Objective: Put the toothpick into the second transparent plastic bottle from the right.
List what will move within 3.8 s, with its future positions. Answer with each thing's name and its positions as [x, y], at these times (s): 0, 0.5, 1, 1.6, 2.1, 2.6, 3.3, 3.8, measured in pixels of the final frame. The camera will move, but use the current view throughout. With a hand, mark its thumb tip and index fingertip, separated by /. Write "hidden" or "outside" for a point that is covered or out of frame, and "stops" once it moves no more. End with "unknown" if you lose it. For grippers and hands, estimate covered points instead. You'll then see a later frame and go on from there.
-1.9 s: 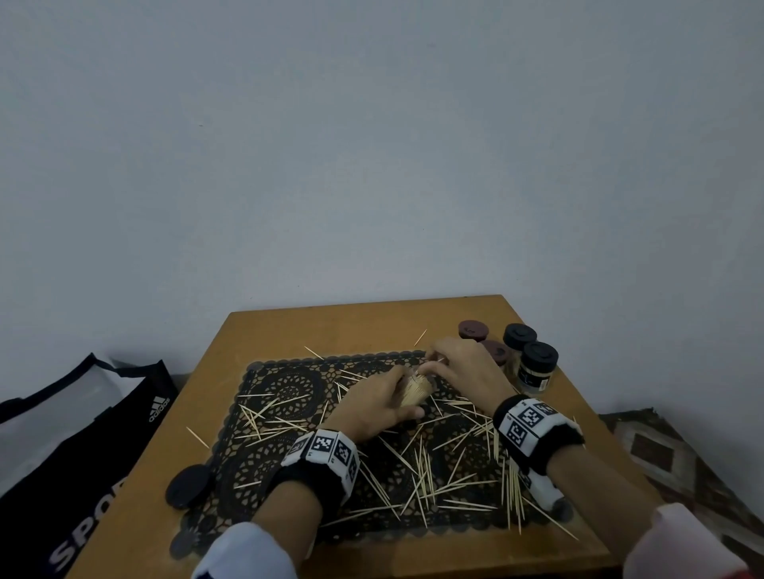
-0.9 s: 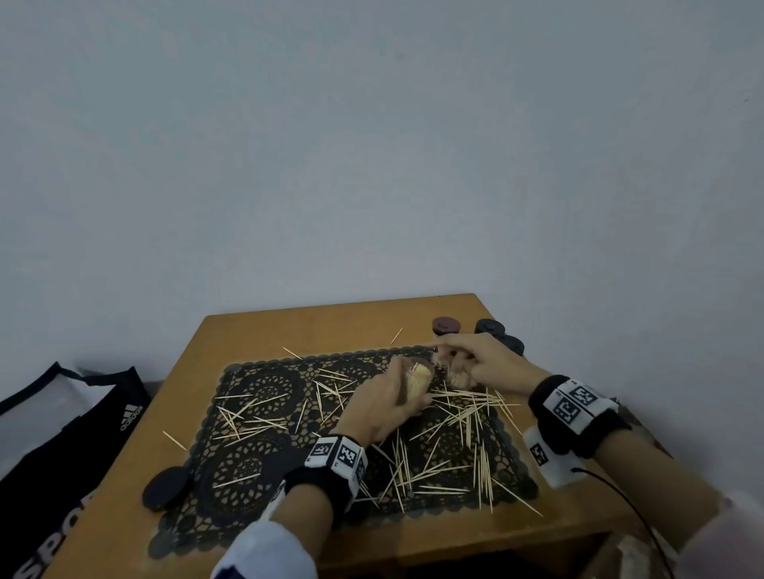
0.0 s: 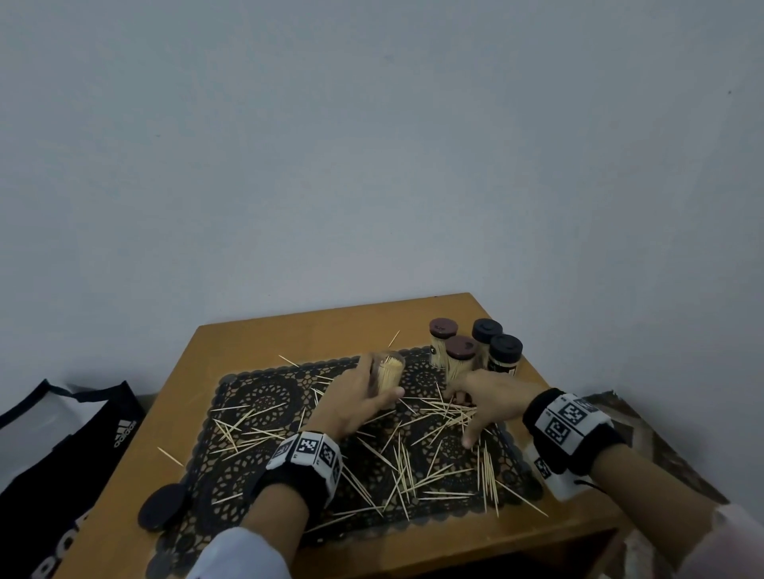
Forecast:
open clear toothpick bottle: [388, 374] [391, 381] [390, 382] [390, 384] [391, 386] [398, 389] [392, 382] [390, 380]
small bunch of toothpicks: [448, 413] [452, 417] [445, 424] [441, 426] [435, 422] [443, 424] [416, 389] [385, 359]
left hand: [404, 388]/[385, 361] [407, 396]/[388, 369] [406, 395]/[386, 371] [405, 397]/[386, 372] [407, 400]/[388, 373] [413, 403]/[394, 374] [404, 397]/[389, 367] [402, 392]/[385, 366]
right hand: [458, 443]/[444, 396] [477, 433]/[448, 402] [460, 430]/[435, 402] [458, 420]/[454, 411] [460, 415]/[462, 412] [460, 423]/[466, 416] [433, 388]/[434, 391] [400, 354]/[403, 357]

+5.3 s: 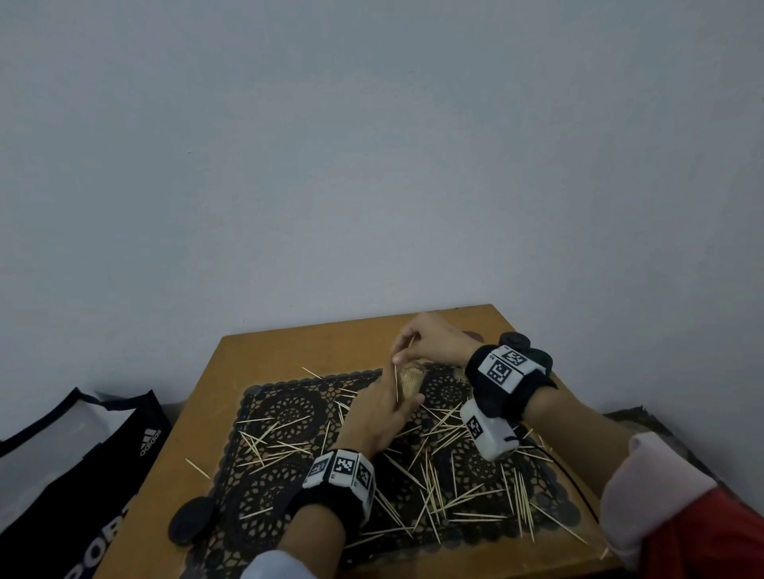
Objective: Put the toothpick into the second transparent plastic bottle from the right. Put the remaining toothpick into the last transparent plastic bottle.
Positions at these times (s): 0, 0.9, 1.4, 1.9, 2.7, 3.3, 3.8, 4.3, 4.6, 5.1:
open clear toothpick bottle: [409, 382] [409, 379] [402, 372] [399, 378] [399, 380] [408, 384] [405, 383] [398, 379] [390, 374] [377, 378]
small bunch of toothpicks: [403, 364] [412, 346] hidden hidden hidden hidden hidden hidden hidden hidden
small bunch of toothpicks: [443, 425] [443, 425] [443, 425] [443, 425] [434, 422] [415, 366] [409, 360] [395, 358] [386, 359] hidden
left hand: [425, 391]/[401, 362] [424, 386]/[392, 343] [417, 381]/[389, 348] [413, 384]/[388, 351] [411, 388]/[388, 355] [421, 395]/[404, 360] [422, 394]/[401, 358] [416, 388]/[390, 353] [408, 382]/[379, 349] [393, 380]/[378, 347]
right hand: [393, 361]/[391, 354] [409, 323]/[412, 322] [410, 351]/[396, 342] [446, 446]/[432, 403] [446, 412]/[452, 412] [420, 359]/[417, 360] [412, 370]/[411, 363] [402, 349]/[391, 349] [383, 348]/[377, 329] [420, 321]/[408, 306]

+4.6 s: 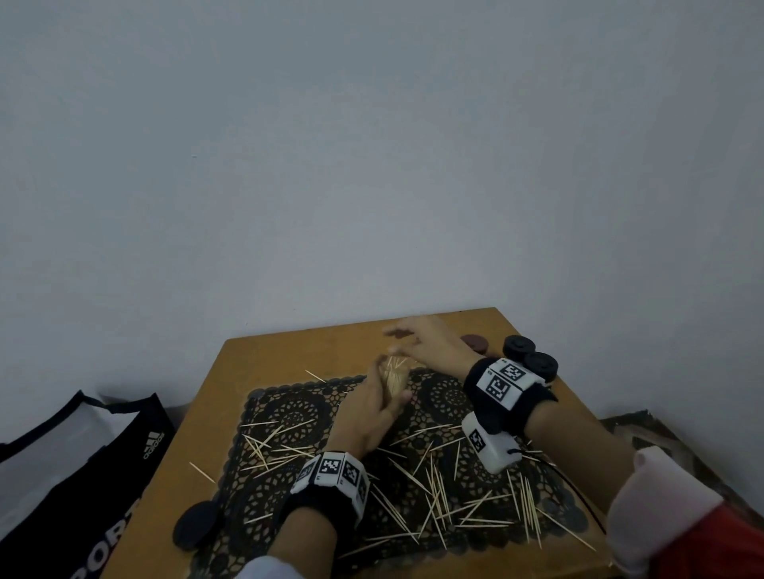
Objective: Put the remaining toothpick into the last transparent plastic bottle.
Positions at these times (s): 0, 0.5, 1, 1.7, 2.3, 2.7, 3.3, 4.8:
open clear toothpick bottle: [395, 378] [382, 382] [384, 378] [381, 377] [394, 385] [395, 390] [393, 392] [379, 380]
single toothpick: [421, 354] [421, 354] [404, 355] [381, 356] hidden hidden hidden hidden
small bunch of toothpicks: hidden hidden hidden hidden hidden [487, 439] [479, 443] [383, 360]
left hand: [413, 386]/[384, 353] [398, 384]/[382, 351] [399, 384]/[387, 350] [398, 385]/[369, 352] [410, 399]/[390, 361] [409, 403]/[390, 364] [408, 407]/[388, 368] [400, 387]/[370, 357]
right hand: [388, 352]/[382, 333] [425, 325]/[412, 309] [413, 343]/[410, 344] [378, 350]/[377, 347] [405, 352]/[410, 355] [502, 440]/[458, 410] [488, 437]/[489, 436] [415, 395]/[405, 383]

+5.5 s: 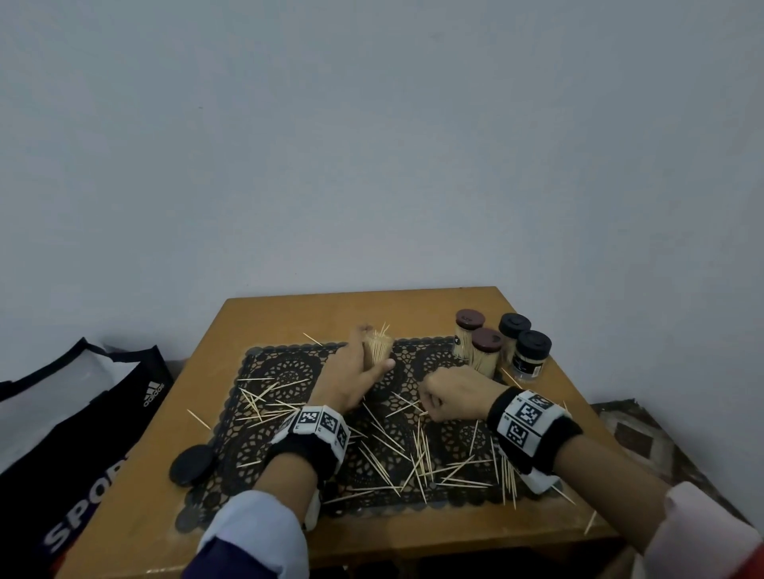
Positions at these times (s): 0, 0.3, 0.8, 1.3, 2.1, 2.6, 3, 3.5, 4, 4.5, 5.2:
open clear toothpick bottle: [377, 350] [378, 351] [379, 353] [384, 354] [387, 349] [373, 342] [367, 356] [372, 374] [377, 382] [383, 385] [384, 381]
small bunch of toothpicks: [408, 406] [402, 405] [401, 406] [398, 338] [386, 332] hidden hidden hidden hidden hidden hidden
small bunch of toothpicks: [423, 455] [423, 455] [423, 455] [423, 455] [423, 455] [423, 455] [421, 461] [419, 463] [420, 442] [398, 363] [388, 359]
left hand: [394, 359]/[371, 327] [395, 359]/[372, 328] [396, 360]/[373, 329] [398, 369]/[383, 332] [402, 360]/[384, 321] [390, 350]/[377, 306] [383, 365]/[374, 337] [387, 393]/[382, 352] [390, 403]/[382, 363] [399, 407]/[378, 348] [402, 400]/[376, 346]
right hand: [430, 405]/[430, 408] [414, 391]/[399, 389] [412, 391]/[415, 400] [405, 333]/[404, 333] [384, 318]/[375, 313] [439, 432]/[394, 453] [436, 441]/[429, 440] [438, 442]/[428, 447] [430, 429]/[431, 429] [405, 352]/[400, 356] [388, 365]/[380, 361]

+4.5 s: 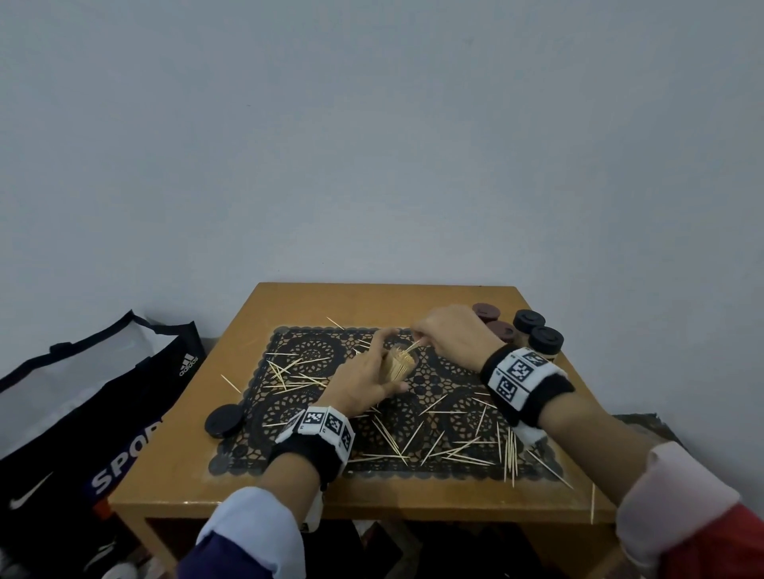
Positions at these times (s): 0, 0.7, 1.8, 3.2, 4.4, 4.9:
open clear toothpick bottle: [398, 365] [400, 361] [304, 327] [312, 343] [316, 346] [321, 351]
small bunch of toothpicks: hidden hidden [372, 354] [357, 357] [354, 367] [357, 367]
left hand: [412, 386]/[396, 331] [415, 380]/[394, 330] [321, 335]/[281, 290] [326, 351]/[296, 307] [329, 356]/[306, 313] [334, 362]/[314, 316]
right hand: [421, 336]/[416, 340] [404, 346]/[396, 342] [351, 320]/[344, 313] [349, 373]/[357, 345] [369, 366]/[371, 370] [367, 364]/[369, 362]

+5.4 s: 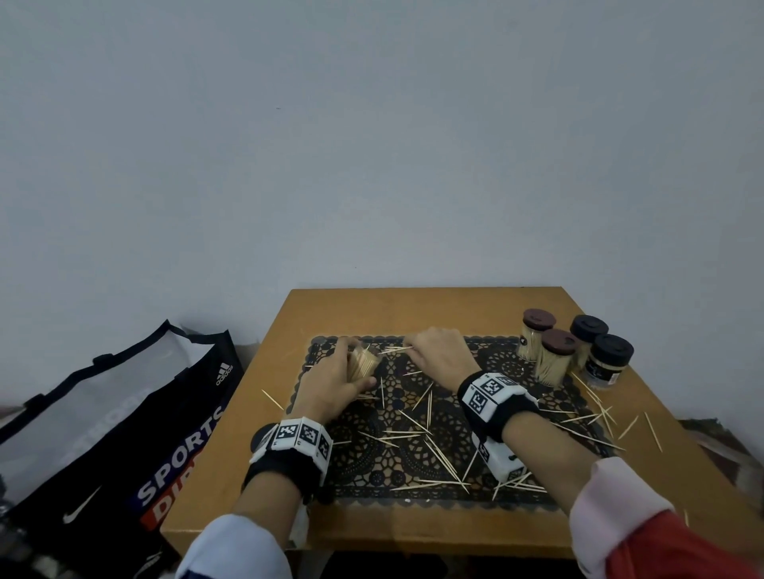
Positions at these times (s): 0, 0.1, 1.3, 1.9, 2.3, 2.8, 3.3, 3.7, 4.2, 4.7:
open clear toothpick bottle: [363, 364] [363, 364] [370, 357] [361, 351] [353, 348] [354, 351] [353, 352] [354, 352] [358, 358] [378, 367]
small bunch of toothpicks: [395, 350] [389, 349] [378, 343] hidden hidden hidden hidden hidden hidden hidden
small bunch of toothpicks: hidden hidden [383, 390] [383, 390] [385, 393] [388, 397] [388, 395] [390, 395] [383, 337] [378, 353]
left hand: [377, 376]/[359, 344] [376, 378]/[361, 347] [387, 371]/[367, 330] [375, 362]/[342, 314] [369, 357]/[358, 332] [369, 362]/[352, 332] [370, 365]/[356, 333] [369, 367]/[350, 327] [368, 372]/[350, 330] [394, 389]/[377, 338]
right hand: [401, 341]/[405, 344] [396, 341]/[400, 343] [390, 338]/[377, 310] [393, 347]/[375, 310] [384, 394]/[378, 381] [404, 384]/[390, 386] [405, 383]/[398, 385] [408, 381]/[409, 387] [410, 351]/[403, 345] [390, 359]/[385, 356]

